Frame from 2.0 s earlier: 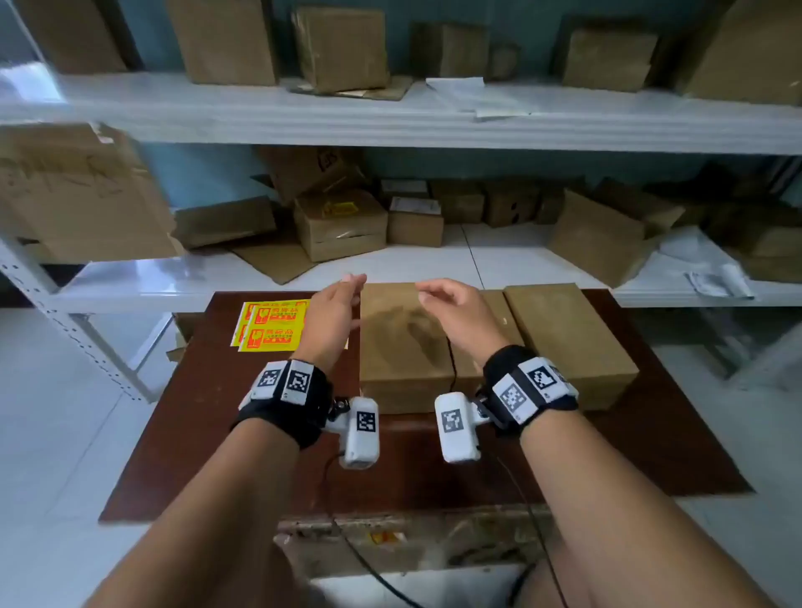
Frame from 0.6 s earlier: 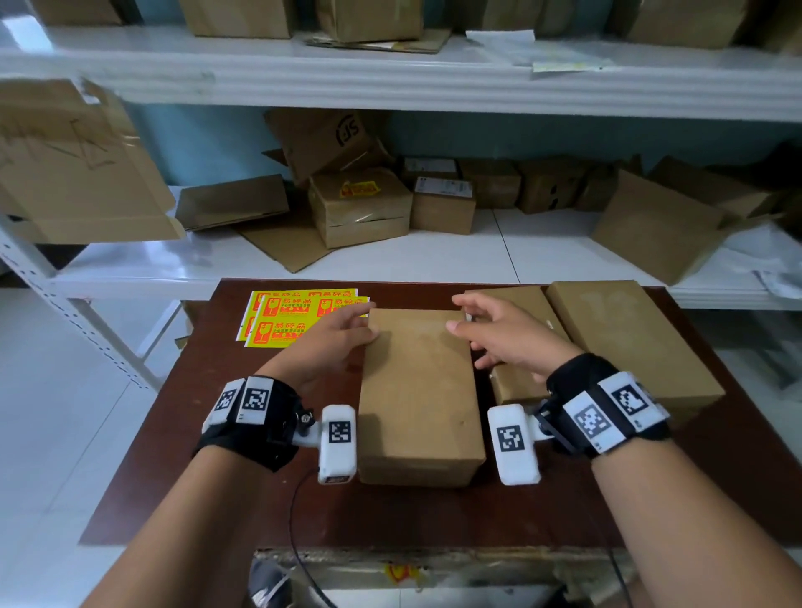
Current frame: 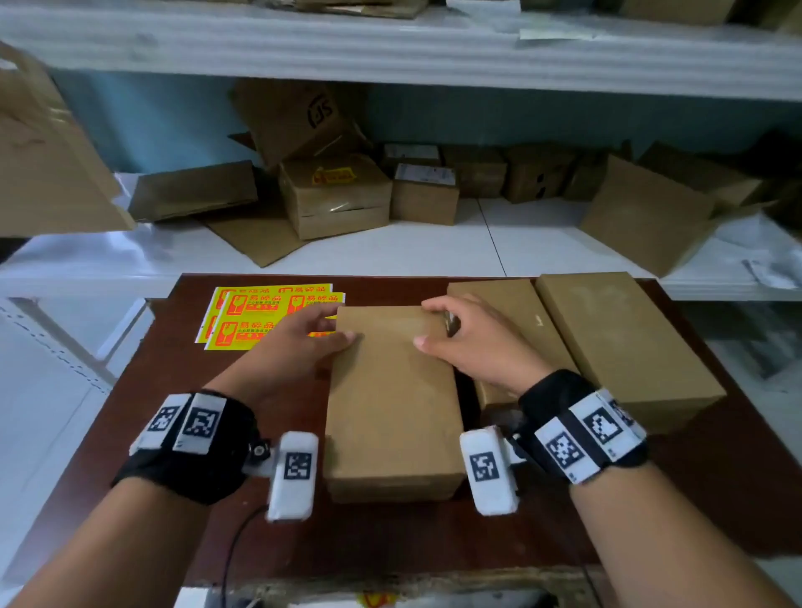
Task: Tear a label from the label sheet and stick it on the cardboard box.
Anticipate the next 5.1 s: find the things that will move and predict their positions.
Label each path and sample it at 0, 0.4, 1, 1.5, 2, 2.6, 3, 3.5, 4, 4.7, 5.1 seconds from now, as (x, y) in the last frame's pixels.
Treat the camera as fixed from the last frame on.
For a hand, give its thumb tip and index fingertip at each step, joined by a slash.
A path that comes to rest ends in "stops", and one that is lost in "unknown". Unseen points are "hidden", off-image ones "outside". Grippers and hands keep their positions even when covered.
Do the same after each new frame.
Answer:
yellow sheet of fragile labels: (273, 320) (273, 320) (273, 320) (305, 307) (401, 248) (399, 261) (409, 277) (429, 268) (444, 291) (449, 299) (443, 305)
left hand: (350, 333)/(357, 314) (354, 333)/(359, 318) (333, 337)/(339, 325) (328, 334)/(330, 308) (439, 336)/(473, 300) (341, 269)/(351, 256) (333, 285)/(351, 276) (350, 287)/(364, 281) (378, 289)/(392, 294) (390, 300)/(401, 302) (390, 302)/(403, 305)
right hand: (412, 336)/(419, 301) (410, 355)/(415, 309) (432, 302)/(425, 285) (426, 299)/(416, 287) (435, 259)/(413, 258) (461, 265)/(447, 257) (469, 273)/(456, 263) (481, 225)/(476, 205) (398, 295)/(394, 282) (394, 298)/(406, 294) (394, 297)/(406, 304)

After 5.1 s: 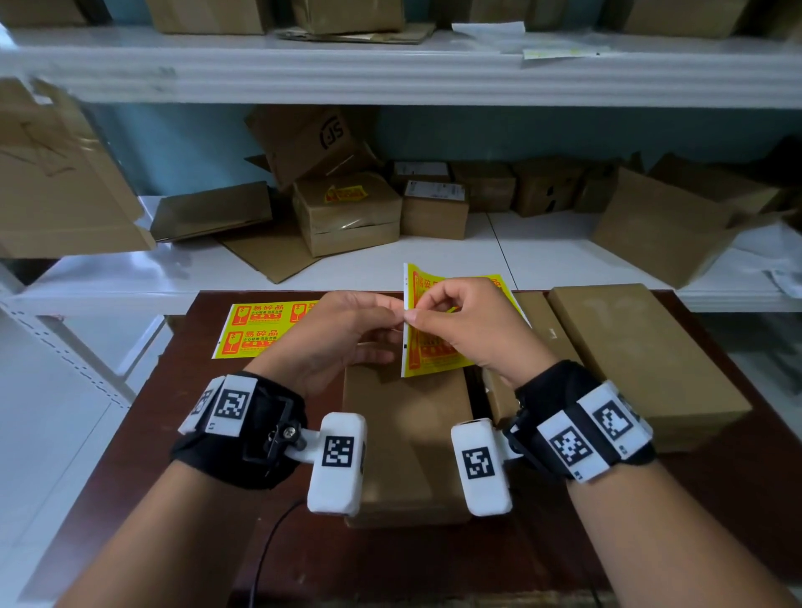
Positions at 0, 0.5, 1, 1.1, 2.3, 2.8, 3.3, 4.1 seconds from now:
yellow sheet of fragile labels: (454, 320) (449, 325) (447, 326) (447, 328) (443, 342) (443, 342) (450, 352) (446, 351)
left hand: (401, 317)/(413, 320) (405, 318)/(417, 322) (405, 319)/(414, 322) (407, 320)/(417, 325) (411, 316)/(414, 325) (406, 317)/(414, 322) (411, 318)/(419, 330) (417, 314)/(421, 332)
right hand: (404, 311)/(417, 318) (407, 310)/(413, 319) (419, 313)/(416, 324) (416, 311)/(414, 321) (413, 316)/(415, 326) (426, 311)/(426, 321) (416, 304)/(409, 321) (426, 315)/(424, 324)

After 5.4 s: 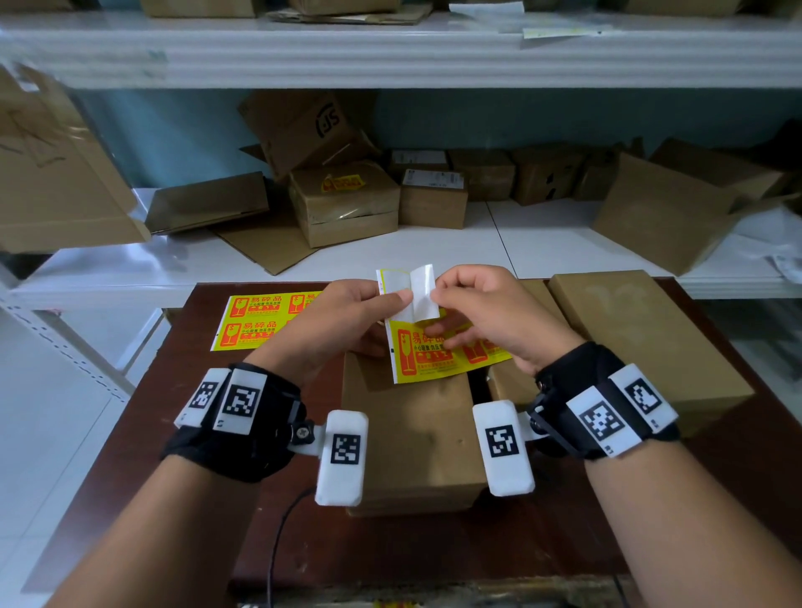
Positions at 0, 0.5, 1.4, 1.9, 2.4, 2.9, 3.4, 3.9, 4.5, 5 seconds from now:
yellow sheet of fragile labels: (439, 333) (430, 329) (434, 322) (430, 319) (431, 318) (445, 318) (440, 310) (433, 304) (419, 292) (332, 272)
single yellow fragile label: (424, 292) (414, 294) (428, 290) (435, 288) (442, 288) (452, 287) (457, 282) (465, 279) (475, 271) (464, 275)
left hand: (410, 292)/(415, 313) (402, 301)/(410, 306) (398, 291)/(409, 298) (390, 293)/(400, 299) (385, 292)/(397, 299) (393, 312)/(391, 311) (375, 300)/(370, 305) (366, 295)/(366, 299) (352, 285)/(353, 290) (297, 278)/(302, 280)
right hand: (431, 292)/(432, 302) (413, 297)/(410, 300) (434, 287)/(440, 295) (445, 284)/(441, 287) (458, 283)/(444, 284) (463, 284)/(445, 284) (473, 279)/(458, 276) (485, 275)/(471, 273) (500, 270)/(489, 267) (485, 273)/(472, 270)

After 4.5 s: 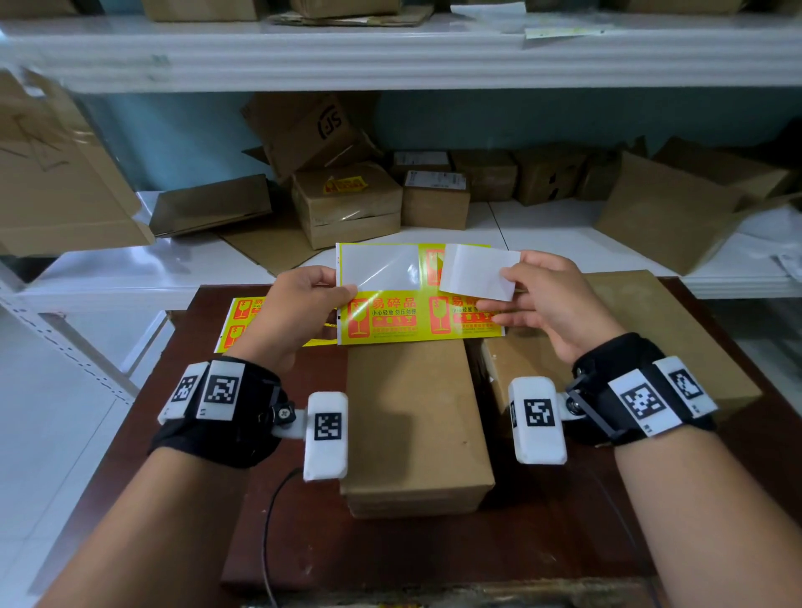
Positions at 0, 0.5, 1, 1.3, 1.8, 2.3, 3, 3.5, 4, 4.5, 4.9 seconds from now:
yellow sheet of fragile labels: (422, 293) (335, 273) (348, 306) (364, 300) stops
single yellow fragile label: (479, 272) (468, 276) (451, 285) (440, 289) (434, 292) (415, 289) (408, 277) (411, 291) (412, 303) (409, 324) (408, 335)
left hand: (355, 287)/(356, 291) (301, 280)/(305, 282) (293, 296)/(278, 287) (381, 268)/(389, 275) (412, 288)/(421, 287) (414, 259)/(422, 281) (398, 261)/(419, 268) (388, 280)/(401, 297) (380, 294)/(373, 288) (377, 316)/(370, 302) (382, 327)/(371, 311)
right hand: (504, 270)/(492, 268) (489, 274)/(476, 271) (468, 281)/(457, 276) (461, 283)/(448, 286) (436, 289)/(423, 288) (416, 304)/(407, 291) (437, 289)/(442, 282) (447, 294)/(447, 294) (447, 304)/(450, 286) (438, 320)/(447, 304) (436, 336)/(445, 315)

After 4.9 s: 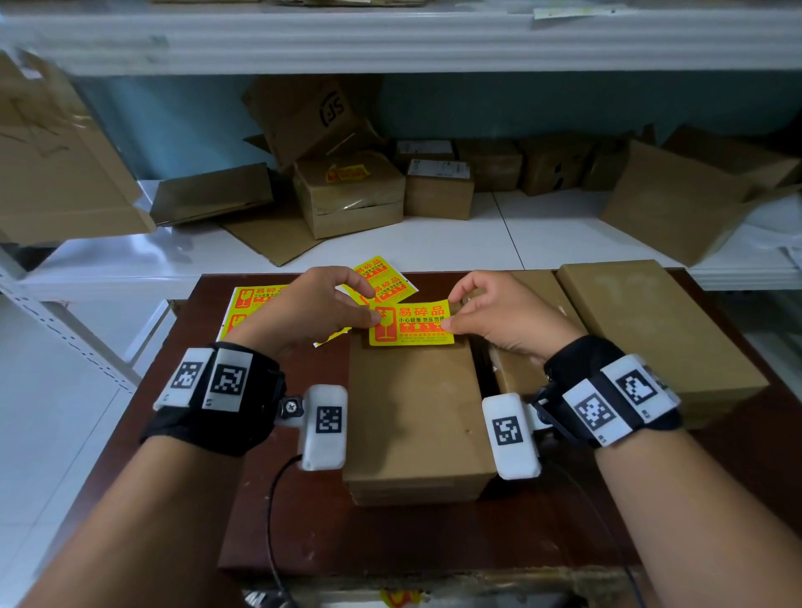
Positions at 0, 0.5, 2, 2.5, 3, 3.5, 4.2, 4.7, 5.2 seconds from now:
brown cardboard box: (416, 401) (416, 401) (416, 401) (416, 401) (416, 401) (416, 401) (416, 401) (416, 401) (399, 363)
single yellow fragile label: (411, 323) (412, 329) (411, 335) (411, 335) (411, 334) (411, 334) (411, 337) (410, 337) (398, 307)
left hand: (385, 315)/(374, 299) (385, 325)/(375, 307) (383, 332)/(376, 312) (384, 334)/(377, 312) (382, 337)/(372, 318) (381, 338)/(358, 321) (379, 338)/(346, 323) (369, 334)/(344, 334) (356, 294)/(356, 314)
right hand: (439, 325)/(448, 304) (439, 335)/(448, 310) (437, 338)/(446, 314) (437, 340)/(445, 314) (437, 339)/(445, 314) (437, 338)/(445, 314) (437, 341)/(453, 311) (448, 340)/(461, 312) (448, 292)/(441, 270)

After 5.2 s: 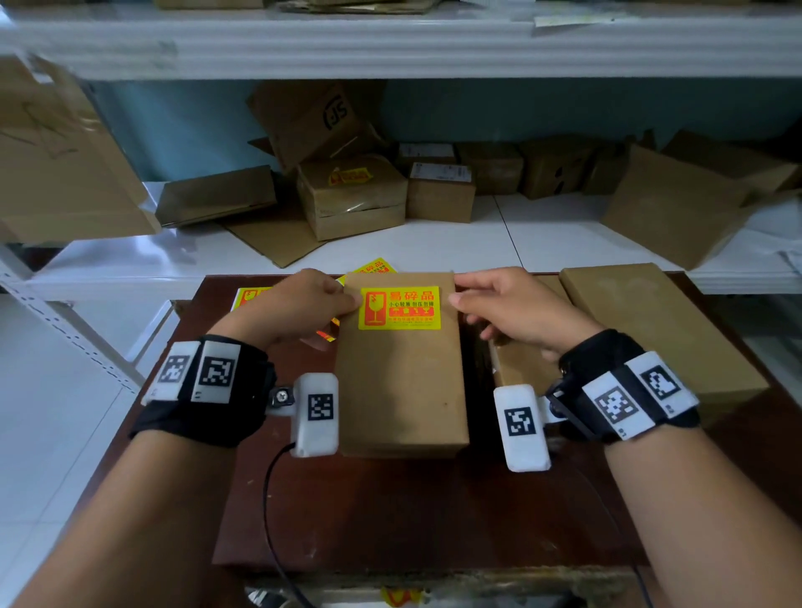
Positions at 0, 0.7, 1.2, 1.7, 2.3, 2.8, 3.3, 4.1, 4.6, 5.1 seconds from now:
brown cardboard box: (401, 364) (401, 297) (411, 298) (428, 301) (429, 303) (438, 305) (435, 304) (425, 305) (406, 305) (402, 309)
single yellow fragile label: (400, 308) (400, 255) (410, 255) (432, 257) (437, 262) (456, 269) (447, 269) (427, 266) (404, 268) (403, 269)
left hand: (359, 296)/(358, 315) (400, 279)/(349, 221) (361, 262)/(358, 222) (385, 253)/(366, 218) (411, 275)/(346, 208) (419, 287)/(375, 204) (411, 282)/(366, 206) (397, 279)/(353, 209) (397, 262)/(367, 235) (362, 237)/(358, 241)
right hand: (449, 294)/(442, 272) (433, 270)/(462, 209) (435, 275)/(470, 214) (435, 263)/(473, 227) (434, 243)/(473, 226) (418, 249)/(503, 227) (444, 245)/(487, 238) (458, 250)/(466, 228) (437, 252)/(453, 228) (426, 263)/(446, 231)

